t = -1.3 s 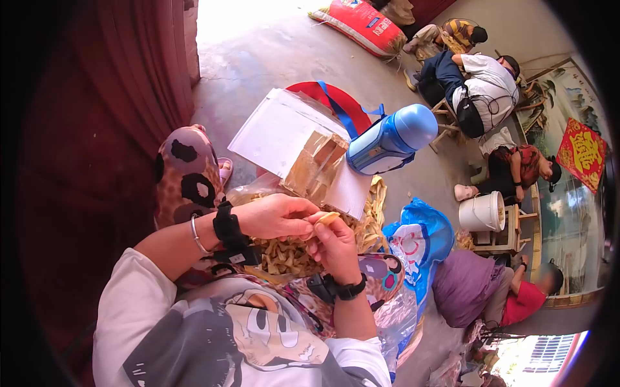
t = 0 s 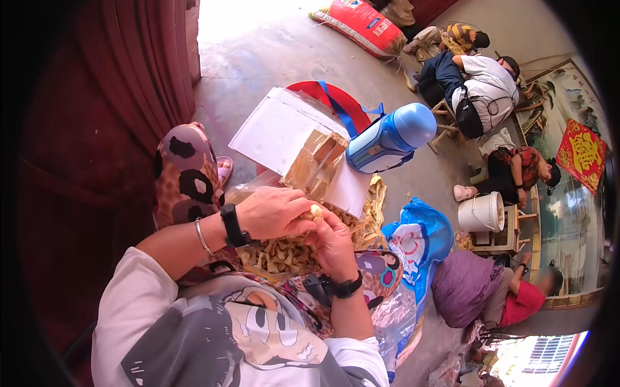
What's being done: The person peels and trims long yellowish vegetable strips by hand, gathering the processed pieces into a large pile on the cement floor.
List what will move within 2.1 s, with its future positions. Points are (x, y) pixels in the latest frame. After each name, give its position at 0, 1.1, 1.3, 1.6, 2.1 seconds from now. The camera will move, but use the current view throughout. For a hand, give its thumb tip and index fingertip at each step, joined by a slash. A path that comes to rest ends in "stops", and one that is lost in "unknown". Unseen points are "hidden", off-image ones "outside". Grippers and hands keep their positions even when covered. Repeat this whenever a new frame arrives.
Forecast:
yellowish vegetable strip: (315, 212) (307, 223) (308, 221) (325, 180) (322, 196)
left hand: (309, 219)/(303, 210) (296, 214)/(294, 215) (294, 212)/(292, 213) (301, 175)/(309, 168) (304, 199)/(317, 192)
right hand: (319, 217)/(310, 206) (328, 227)/(324, 229) (332, 226)/(327, 230) (339, 194)/(338, 190) (329, 204)/(321, 211)

